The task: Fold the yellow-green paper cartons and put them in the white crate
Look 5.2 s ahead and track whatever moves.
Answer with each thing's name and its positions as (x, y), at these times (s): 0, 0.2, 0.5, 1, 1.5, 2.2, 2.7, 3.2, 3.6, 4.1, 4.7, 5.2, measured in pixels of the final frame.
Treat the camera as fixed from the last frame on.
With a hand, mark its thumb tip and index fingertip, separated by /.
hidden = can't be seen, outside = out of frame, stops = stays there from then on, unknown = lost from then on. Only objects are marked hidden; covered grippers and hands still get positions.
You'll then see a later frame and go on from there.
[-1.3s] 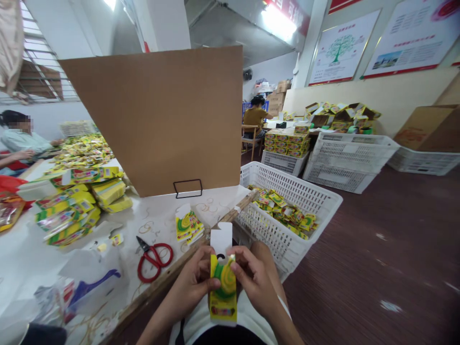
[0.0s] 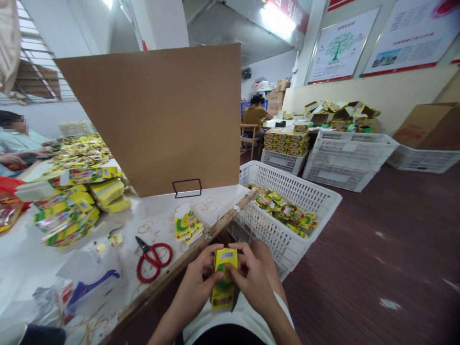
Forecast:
yellow-green paper carton: (225, 278) (224, 282) (245, 232) (304, 225) stops
yellow-green paper carton: hidden hidden (186, 222) (188, 223) (188, 222) (200, 228) (179, 215) (221, 260) (215, 252) (220, 247) (225, 288) (225, 280)
left hand: (225, 274)/(224, 249) (226, 275)/(225, 251) (209, 241)/(207, 230) (184, 225)/(174, 222) (181, 219)/(177, 220) (185, 219)/(183, 216) (167, 207)/(167, 211) (218, 253)/(223, 237) (218, 247)/(223, 240) (221, 255)/(207, 232) (226, 284)/(220, 259) (226, 276)/(226, 249)
right hand: (229, 262)/(228, 247) (231, 259)/(227, 252) (258, 242)/(261, 234) (242, 248)/(241, 244) (238, 249)/(236, 247) (229, 255)/(229, 249) (224, 257)/(222, 255) (229, 259)/(228, 256) (224, 260)/(221, 261) (224, 260)/(227, 253) (233, 258)/(232, 268) (239, 255)/(232, 247)

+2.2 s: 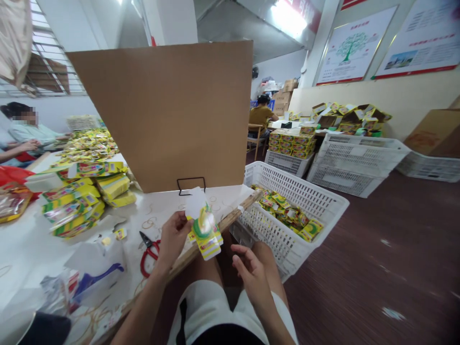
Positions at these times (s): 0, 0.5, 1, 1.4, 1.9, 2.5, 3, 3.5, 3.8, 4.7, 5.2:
yellow-green paper carton: (204, 227) (184, 212) (227, 260) (221, 252) (225, 247) (231, 290) (231, 282) (232, 277) (230, 278) (282, 194) hidden
yellow-green paper carton: hidden hidden (192, 222) (192, 222) (192, 222) (192, 222) (192, 222) (192, 222) (192, 222) (190, 221) (209, 230)
left hand: (190, 217)/(187, 214) (172, 204)/(172, 208) (224, 254)/(229, 237) (224, 247)/(228, 241) (226, 256)/(212, 232) (231, 285)/(224, 259) (231, 277)/(231, 249) (232, 271)/(232, 247) (231, 270)/(230, 243) (199, 228)/(184, 216) (201, 233)/(199, 230)
right hand: (234, 255)/(233, 249) (229, 257)/(226, 255) (234, 260)/(233, 256) (229, 260)/(226, 261) (229, 260)/(231, 254) (239, 259)/(237, 269) (245, 257)/(238, 248) (233, 263)/(236, 248) (230, 267)/(232, 248) (274, 241)/(277, 234) (242, 250)/(242, 246)

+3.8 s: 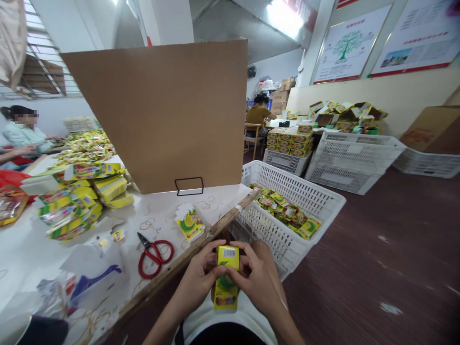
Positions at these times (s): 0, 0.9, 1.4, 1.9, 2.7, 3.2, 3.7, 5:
yellow-green paper carton: (227, 277) (278, 192) hidden hidden hidden hidden hidden hidden
yellow-green paper carton: (189, 222) (188, 222) (206, 230) (228, 257) (224, 250) (226, 248) (230, 266) (229, 274)
left hand: (228, 269)/(228, 242) (196, 228)/(182, 216) (199, 233)/(197, 230) (228, 259)/(229, 233) (225, 248)/(227, 243) (224, 254)/(210, 230) (229, 269)/(222, 247) (225, 272)/(228, 242)
right hand: (227, 266)/(229, 247) (271, 239)/(275, 232) (240, 249)/(240, 245) (235, 257)/(236, 254) (231, 257)/(233, 261) (236, 255)/(237, 245) (238, 259)/(237, 237) (234, 258)/(233, 245)

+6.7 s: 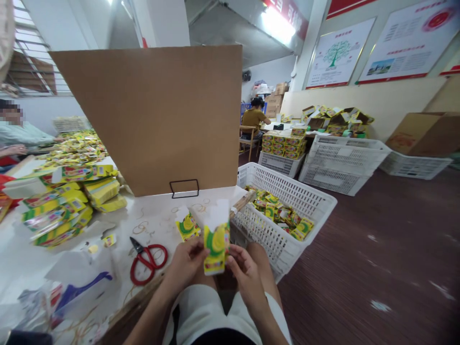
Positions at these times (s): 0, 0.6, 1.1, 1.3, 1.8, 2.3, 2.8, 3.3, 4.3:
yellow-green paper carton: (216, 242) (217, 258) (223, 252) (223, 258) (227, 280) (225, 277) (221, 277) (221, 279) (227, 283)
left hand: (207, 248)/(207, 249) (215, 257)/(224, 245) (221, 255)/(211, 231) (220, 263)/(213, 235) (227, 281)/(220, 242) (221, 276)/(224, 246) (220, 277)/(223, 245) (221, 279)/(223, 247) (226, 273)/(225, 249)
right hand: (230, 255)/(230, 248) (225, 262)/(225, 257) (228, 258)/(230, 261) (230, 258)/(232, 241) (236, 257)/(234, 245) (227, 265)/(227, 249) (225, 264)/(227, 249) (225, 267)/(226, 250) (236, 258)/(229, 249)

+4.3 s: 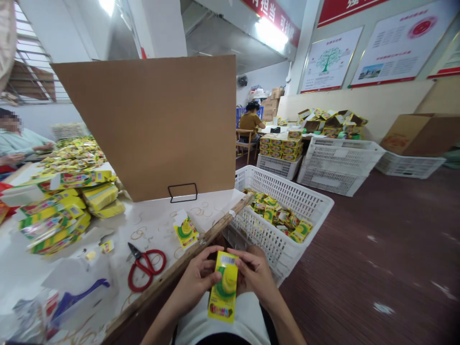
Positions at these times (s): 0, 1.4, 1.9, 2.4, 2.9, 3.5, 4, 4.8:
yellow-green paper carton: (224, 286) (229, 270) hidden hidden hidden hidden hidden hidden
yellow-green paper carton: (185, 230) (185, 230) (185, 230) (187, 229) (187, 228) (182, 225) (211, 239) (218, 254)
left hand: (224, 276)/(223, 251) (219, 256)/(217, 240) (182, 239)/(173, 228) (190, 240)/(184, 229) (190, 239)/(185, 226) (180, 229)/(178, 228) (207, 248)/(206, 244) (219, 252)/(223, 244)
right hand: (234, 260)/(227, 252) (249, 250)/(249, 245) (251, 249)/(250, 246) (248, 250)/(247, 247) (246, 250)/(244, 248) (244, 251)/(242, 250) (234, 255)/(233, 250) (227, 262)/(225, 258)

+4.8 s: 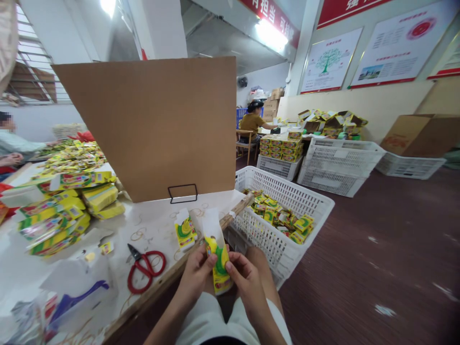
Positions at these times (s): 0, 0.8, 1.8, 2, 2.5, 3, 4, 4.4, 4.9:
yellow-green paper carton: (218, 256) (228, 279) (225, 277) (226, 279) (225, 284) (241, 234) hidden hidden hidden
left hand: (219, 254)/(223, 246) (227, 279)/(224, 255) (223, 279)/(226, 245) (221, 281)/(228, 248) (226, 282)/(227, 249) (205, 242)/(203, 232) (185, 238)/(179, 230) (183, 237)/(179, 232) (189, 238)/(188, 234)
right hand: (227, 264)/(225, 260) (236, 260)/(230, 256) (229, 269)/(230, 249) (231, 268)/(231, 251) (234, 260)/(227, 250) (256, 248)/(260, 237) (240, 254)/(238, 251) (238, 255)/(236, 252) (235, 256)/(233, 254)

